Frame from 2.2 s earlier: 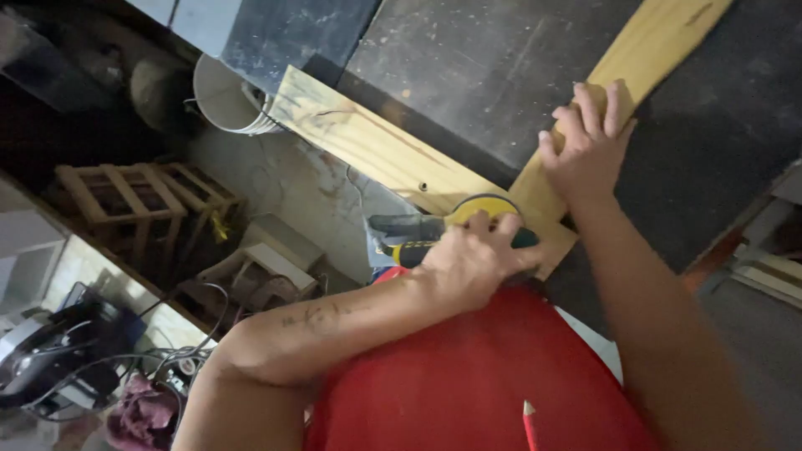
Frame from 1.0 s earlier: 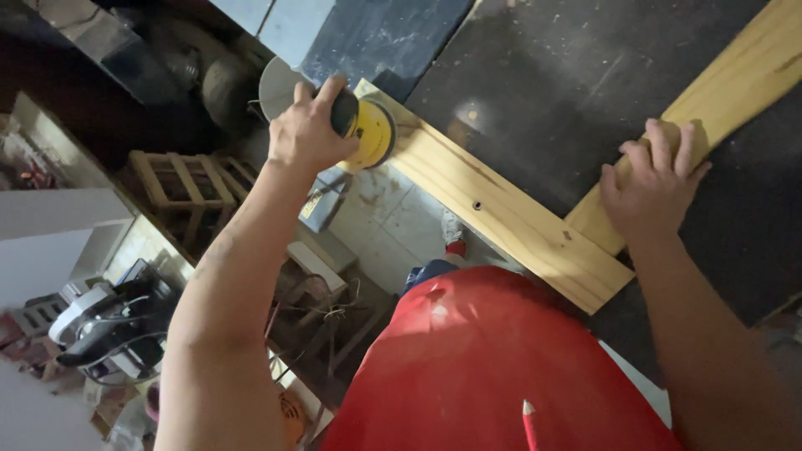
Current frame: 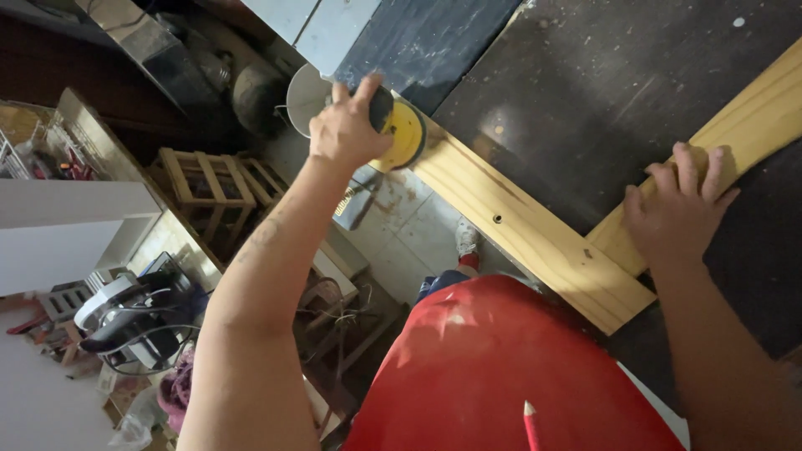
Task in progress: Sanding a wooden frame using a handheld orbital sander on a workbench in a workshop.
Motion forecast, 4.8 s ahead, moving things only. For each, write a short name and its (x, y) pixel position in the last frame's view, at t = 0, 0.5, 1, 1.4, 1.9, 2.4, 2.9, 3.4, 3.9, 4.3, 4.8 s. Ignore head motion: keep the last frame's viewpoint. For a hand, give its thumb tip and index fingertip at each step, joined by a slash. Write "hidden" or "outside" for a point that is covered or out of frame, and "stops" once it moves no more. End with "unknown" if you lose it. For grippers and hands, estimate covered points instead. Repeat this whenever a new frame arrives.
yellow and black orbital sander: (390, 134) (398, 136) (394, 126) (404, 132) (444, 170) (412, 174) (364, 158) (366, 147) (354, 148) (376, 144) (372, 134)
pine wooden frame: (614, 243) (610, 242) (609, 241) (609, 240) (629, 190) stops
left hand: (382, 137)/(379, 79) (392, 142)/(393, 82) (385, 125)/(383, 67) (417, 113)/(382, 64) (439, 107)/(422, 88) (386, 196)/(375, 183) (399, 219)/(395, 214) (392, 230)/(392, 226) (383, 231)/(383, 228) (388, 231)/(387, 228) (390, 231)/(390, 227)
right hand: (636, 191)/(653, 171) (632, 192)/(648, 172) (630, 193)/(648, 171) (629, 191)/(649, 172) (529, 168)/(553, 127) (416, 182)/(416, 104) (379, 157)/(340, 111) (377, 151)/(351, 99) (366, 151)/(339, 102) (385, 146)/(364, 89) (381, 136)/(357, 81)

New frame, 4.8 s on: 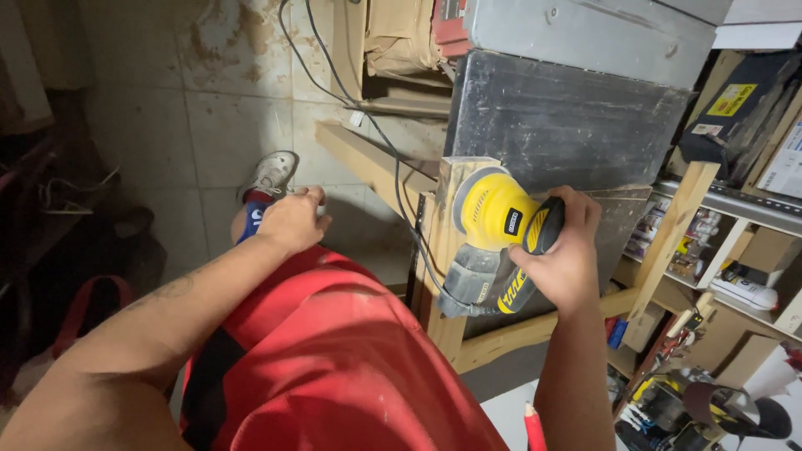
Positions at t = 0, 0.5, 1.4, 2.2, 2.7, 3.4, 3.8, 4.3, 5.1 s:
yellow and black orbital sander: (500, 225) (501, 227) (483, 234) (497, 217) (521, 239) (505, 244) (516, 241) (512, 238) (511, 236)
pine wooden frame: (508, 340) (508, 340) (508, 340) (508, 340) (508, 340) (487, 365) (484, 364) (490, 368) (498, 373)
left hand: (329, 219)/(321, 205) (328, 220)/(321, 206) (328, 222)/(321, 208) (503, 311)/(552, 223) (517, 271)/(574, 211) (478, 253)/(547, 207) (495, 244)/(564, 204) (487, 243)/(557, 202) (485, 245)/(548, 200)
right hand: (515, 250)/(555, 193) (513, 252)/(555, 194) (494, 256)/(538, 200) (509, 228)/(552, 193) (556, 298)/(569, 292) (533, 325)/(556, 323) (530, 325)/(554, 322) (533, 327)/(560, 326) (540, 332)/(567, 330)

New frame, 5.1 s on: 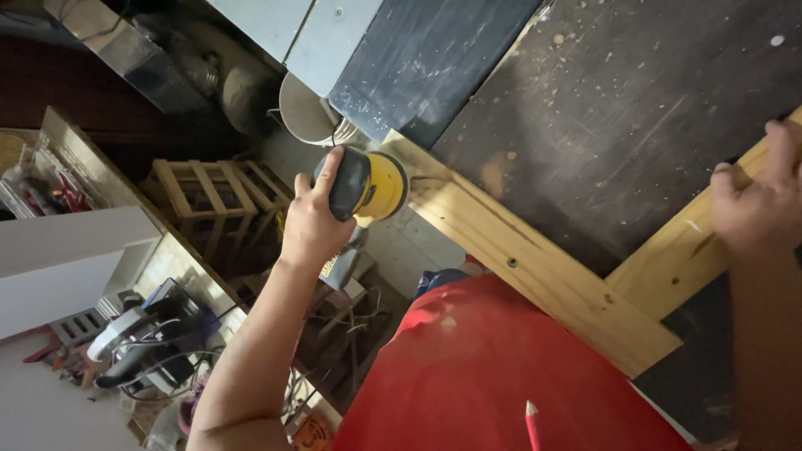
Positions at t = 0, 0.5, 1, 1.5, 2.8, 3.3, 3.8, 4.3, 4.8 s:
yellow and black orbital sander: (366, 187) (376, 171) (403, 213) (384, 163) (380, 166) (449, 187) (429, 226) (377, 186) (371, 178)
left hand: (346, 214)/(339, 149) (357, 197)/(352, 132) (391, 244)/(389, 188) (369, 185)/(355, 121) (381, 184)/(350, 126) (461, 216)/(447, 149) (436, 249)/(422, 201) (383, 209)/(353, 150) (377, 201)/(345, 136)
right hand: (732, 170)/(775, 125) (735, 172)/(767, 126) (730, 172)/(768, 129) (729, 171)/(770, 126) (724, 162)/(765, 120) (720, 164)/(768, 122) (725, 161)/(765, 118) (720, 162)/(762, 118) (717, 160)/(762, 115)

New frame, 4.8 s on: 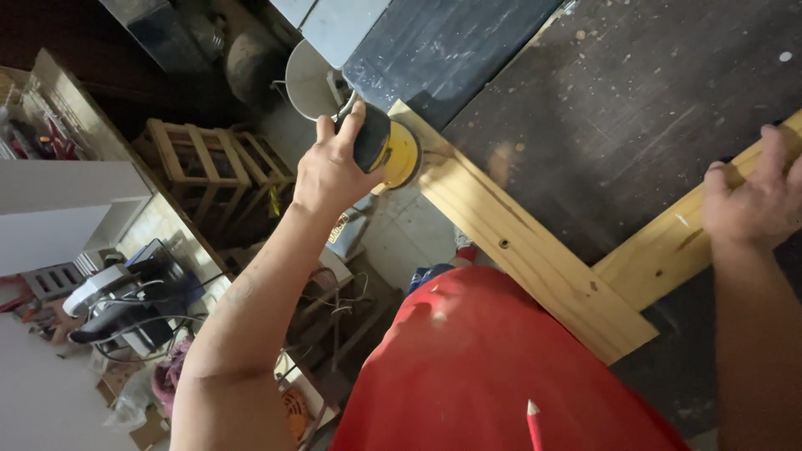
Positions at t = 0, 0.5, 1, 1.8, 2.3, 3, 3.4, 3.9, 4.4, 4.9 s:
yellow and black orbital sander: (381, 150) (379, 153) (387, 146) (376, 149) (441, 173) (422, 184) (374, 132) (476, 197) (500, 250) (417, 172)
left hand: (385, 175)/(361, 104) (385, 181)/(362, 107) (389, 171)/(367, 99) (374, 174)/(349, 107) (463, 208)/(436, 136) (441, 208)/(420, 152) (371, 138)/(346, 83) (483, 236)/(491, 171) (511, 288)/(538, 241) (434, 198)/(409, 135)

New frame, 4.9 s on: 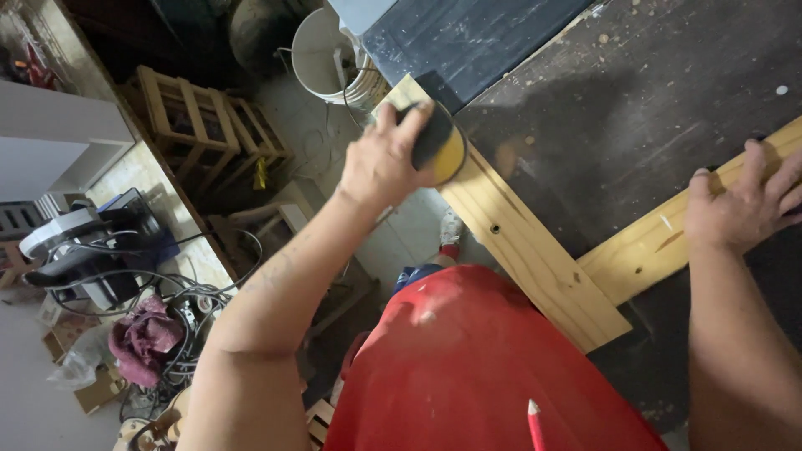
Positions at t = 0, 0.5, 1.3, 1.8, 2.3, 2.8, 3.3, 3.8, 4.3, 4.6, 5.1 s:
yellow and black orbital sander: (430, 145) (391, 95) (443, 179) (391, 149) (393, 150) (401, 153) (404, 152) (412, 151) (417, 159) (413, 145) (432, 157)
left hand: (442, 175)/(428, 106) (391, 96)/(370, 33) (456, 212)/(458, 142) (392, 177)/(383, 101) (398, 175)/(394, 105) (407, 179)/(409, 110) (408, 179)/(407, 109) (411, 178)/(418, 107) (422, 188)/(424, 118) (420, 175)/(412, 104) (431, 192)/(419, 105)
right hand: (703, 178)/(751, 149) (701, 175)/(749, 146) (701, 176)/(749, 146) (701, 178)/(747, 148) (701, 177)/(747, 148) (698, 177)/(745, 145) (698, 176)/(743, 145) (696, 177)/(740, 144) (698, 177)/(743, 144) (693, 179)/(742, 146) (632, 284)/(628, 208)

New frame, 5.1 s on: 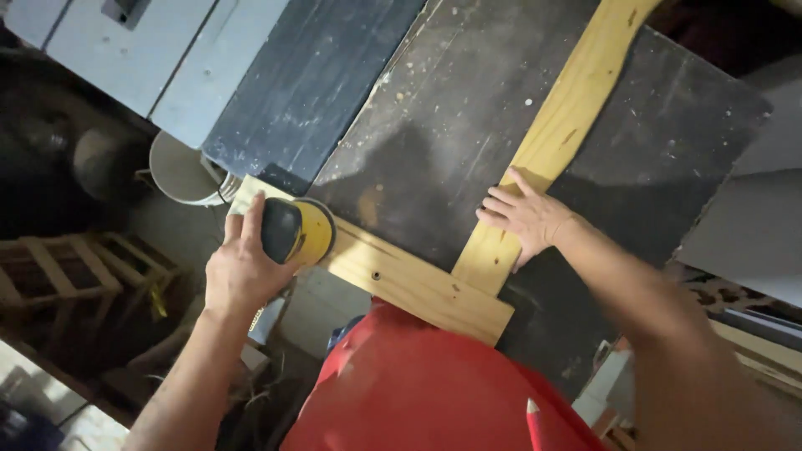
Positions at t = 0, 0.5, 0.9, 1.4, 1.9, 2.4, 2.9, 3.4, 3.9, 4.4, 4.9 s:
yellow and black orbital sander: (292, 233) (217, 257) (209, 275) (252, 234) (279, 191) (320, 112) (357, 13) outside outside stops
pine wooden frame: (481, 267) (440, 245) (414, 233) (355, 229) (355, 227) (346, 224) (339, 226) (325, 226) (326, 225) (319, 230) (318, 230)
left hand: (304, 263)/(263, 195) (232, 283)/(149, 234) (228, 298)/(153, 246) (262, 264)/(246, 194) (291, 215)/(275, 148) (327, 108)/(301, 43) outside outside outside outside outside
right hand: (509, 271)/(477, 212) (473, 261)/(462, 194) (429, 266)/(451, 205) (360, 264)/(393, 213) (374, 271)/(390, 212) (363, 263)/(374, 210) (353, 265)/(363, 214) (348, 236)/(352, 224) (349, 232)/(350, 225) (338, 265)/(347, 226) (336, 272)/(345, 228)

